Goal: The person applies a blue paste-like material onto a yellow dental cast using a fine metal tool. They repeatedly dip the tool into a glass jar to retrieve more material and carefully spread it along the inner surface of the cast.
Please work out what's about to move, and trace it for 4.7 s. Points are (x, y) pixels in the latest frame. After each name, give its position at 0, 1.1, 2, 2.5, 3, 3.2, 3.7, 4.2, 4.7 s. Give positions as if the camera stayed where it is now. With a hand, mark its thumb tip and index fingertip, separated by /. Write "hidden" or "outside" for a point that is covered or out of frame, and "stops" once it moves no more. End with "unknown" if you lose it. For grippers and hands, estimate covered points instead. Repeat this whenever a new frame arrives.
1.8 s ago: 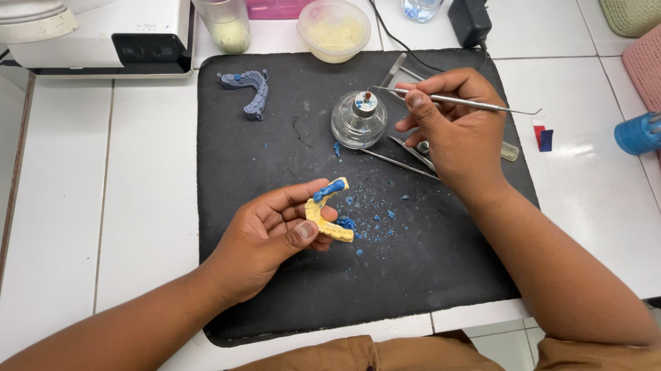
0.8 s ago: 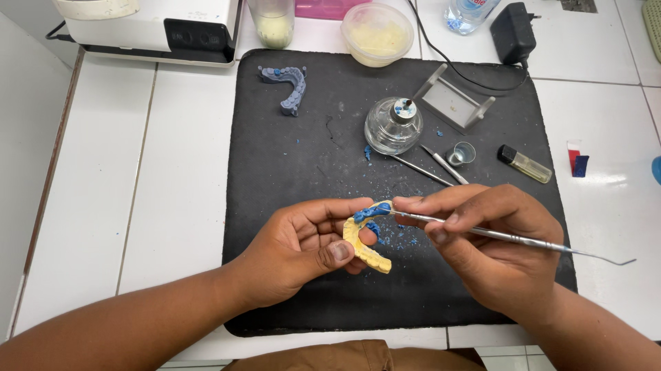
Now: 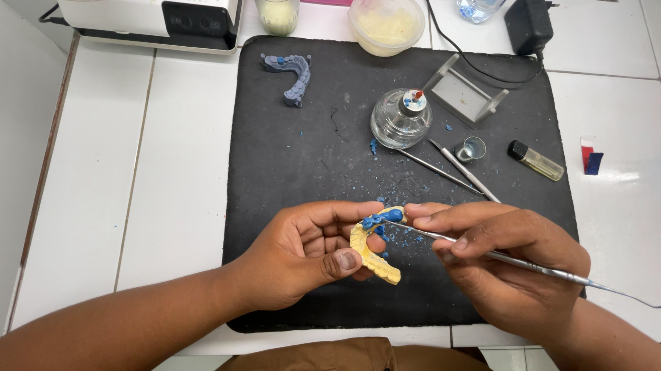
yellow dental cast with blue wax: (362, 243) (364, 248) (364, 242) (348, 206) (349, 208) stops
thin double-ended metal wax tool: (516, 263) (518, 263) (535, 245) (491, 176) (494, 174) (494, 174) (485, 174) (484, 168) (492, 162)
left hand: (355, 253)/(381, 210) (359, 259)/(384, 214) (358, 255)/(382, 210) (342, 219)/(358, 178) (345, 221)/(361, 180) stops
right hand: (447, 254)/(458, 244) (452, 257)/(465, 247) (479, 242)/(494, 233) (459, 203)/(461, 199) (455, 202)/(459, 201) (458, 202)/(460, 202) (454, 201)/(460, 200) (453, 195)/(457, 194) (458, 182)/(464, 180)

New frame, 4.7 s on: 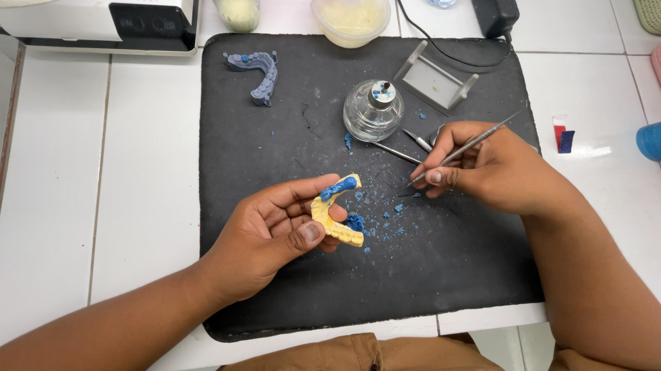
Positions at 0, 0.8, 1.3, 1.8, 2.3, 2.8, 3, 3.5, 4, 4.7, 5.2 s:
yellow dental cast with blue wax: (323, 211) (325, 212) (326, 214) (332, 233) (334, 236) (335, 237) (335, 237) (333, 239) (334, 239) (341, 244) (331, 243)
thin double-ended metal wax tool: (461, 150) (466, 106) (471, 122) (475, 230) (475, 244) (476, 247) (475, 247) (478, 247) (480, 248) (507, 191) (467, 189)
left hand: (319, 224)/(334, 181) (319, 225)/(336, 183) (320, 226)/(336, 186) (328, 251)/(349, 199) (333, 257)/(351, 204) (332, 258)/(352, 205) (333, 258)/(351, 205) (331, 257)/(351, 206) (332, 258)/(352, 207) (345, 289)/(341, 208) (347, 274)/(319, 209)
right hand: (429, 172)/(435, 170) (432, 99)/(431, 91) (437, 114)/(437, 106) (429, 230)/(432, 224) (422, 242)/(426, 235) (421, 245)/(423, 237) (422, 245)/(422, 237) (423, 247)/(427, 237) (427, 246)/(430, 236) (466, 183)/(473, 172) (420, 194)/(431, 181)

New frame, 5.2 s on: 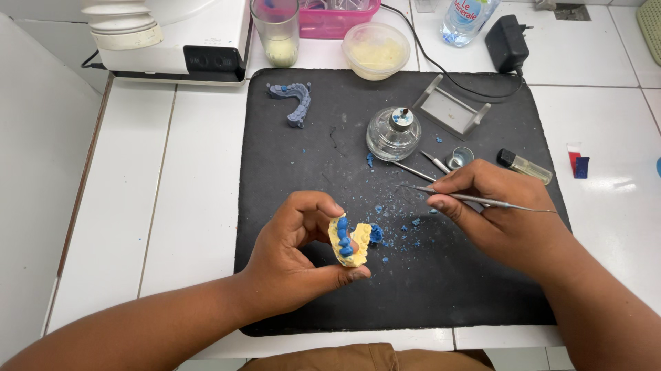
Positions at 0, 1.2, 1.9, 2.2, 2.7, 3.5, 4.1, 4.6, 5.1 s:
yellow dental cast with blue wax: (349, 243) (354, 230) (356, 231) (356, 231) (353, 227) (347, 223) (354, 246) (353, 260) (354, 262)
thin double-ended metal wax tool: (477, 200) (480, 178) (478, 177) (478, 176) (501, 143) (478, 132) (495, 224) (501, 250) (500, 260)
left hand: (362, 273)/(339, 212) (360, 265)/(360, 191) (362, 266)/(364, 193) (362, 267)/(364, 195) (359, 261)/(361, 190) (353, 248)/(352, 191) (350, 265)/(373, 210) (349, 278)/(378, 223) (351, 283)/(380, 224)
right hand: (432, 205)/(443, 193) (447, 198)/(456, 193) (447, 200)/(460, 198) (443, 195)/(460, 201) (470, 137)/(470, 133) (453, 125)/(450, 118) (453, 226)/(462, 219) (447, 250)/(461, 242) (443, 260)/(458, 247)

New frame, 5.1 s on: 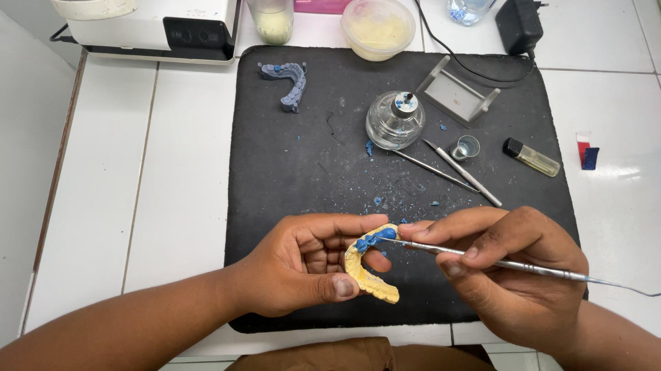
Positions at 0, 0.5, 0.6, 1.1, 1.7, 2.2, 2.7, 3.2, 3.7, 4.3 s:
yellow dental cast with blue wax: (356, 263) (358, 264) (358, 264) (358, 265) (358, 265) (358, 266) (358, 266) (350, 238) (337, 243) (346, 263)
thin double-ended metal wax tool: (516, 266) (517, 264) (518, 264) (518, 265) (516, 263) (517, 264) (527, 249) (498, 196) (424, 228) (441, 251)
left hand: (353, 286)/(384, 222) (355, 287)/(385, 224) (354, 287)/(386, 224) (354, 288)/(386, 225) (354, 288)/(386, 225) (355, 288)/(385, 225) (356, 295)/(385, 228) (360, 275)/(334, 208) (361, 267)/(313, 234) (365, 290)/(316, 242)
right hand: (453, 264)/(471, 252) (454, 265)/(472, 251) (455, 266)/(473, 252) (455, 266)/(476, 252) (455, 268)/(474, 253) (458, 265)/(478, 254) (480, 254)/(501, 240) (460, 198)/(473, 186) (461, 246)/(412, 226) (440, 264)/(414, 241)

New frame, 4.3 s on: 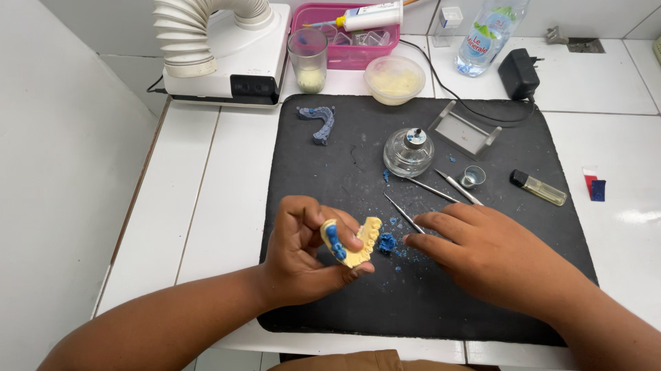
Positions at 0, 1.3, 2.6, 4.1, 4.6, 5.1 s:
yellow dental cast with blue wax: (349, 246) (370, 249) (354, 248) (359, 250) (358, 245) (354, 241)
thin double-ended metal wax tool: (419, 230) (406, 251) (406, 251) (419, 237) (422, 239) (429, 243)
left hand: (365, 272)/(326, 227) (363, 262)/(383, 222) (349, 268)/(374, 209) (367, 275)/(359, 227) (366, 276)/(353, 218) (366, 268)/(353, 218)
right hand: (435, 260)/(411, 239) (402, 252)/(402, 225) (415, 252)/(406, 226) (420, 247)/(427, 238) (424, 251)/(435, 241) (439, 232)/(444, 225)

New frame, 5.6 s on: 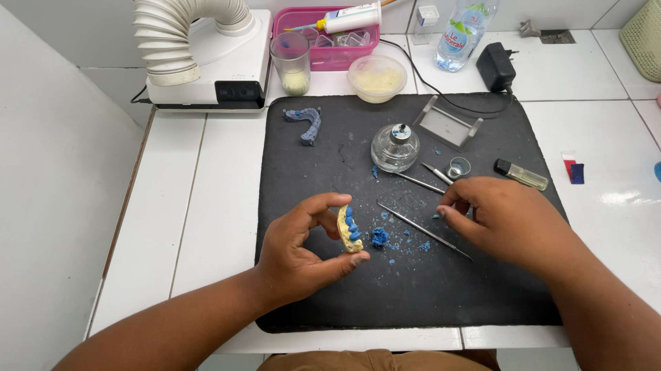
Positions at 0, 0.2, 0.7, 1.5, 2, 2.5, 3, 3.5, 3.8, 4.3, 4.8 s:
yellow dental cast with blue wax: (349, 229) (353, 230) (356, 223) (333, 207) (331, 202) (336, 196) (340, 208) (333, 223) (334, 229) (360, 276) (363, 280)
silver craft knife: (445, 178) (445, 178) (445, 178) (464, 187) (466, 164) (455, 170) (444, 184) (456, 197) (481, 199) (501, 341) outside
left hand: (363, 261)/(347, 199) (365, 266)/(354, 196) (350, 245)/(361, 205) (327, 210)/(339, 190) (324, 205)/(336, 185) (335, 213)/(335, 181) (355, 242)/(338, 180) (355, 251)/(326, 200) (358, 256)/(324, 207) (394, 297)/(352, 265) (382, 314)/(356, 270)
right hand: (440, 213)/(449, 210) (447, 204)/(459, 201) (479, 194)/(488, 194) (483, 212)/(488, 209) (461, 195)/(462, 183) (469, 198)/(470, 189) (465, 208)/(468, 198) (477, 216)/(471, 197) (508, 217)/(475, 178) (522, 343)/(477, 324) (448, 279)/(456, 272)

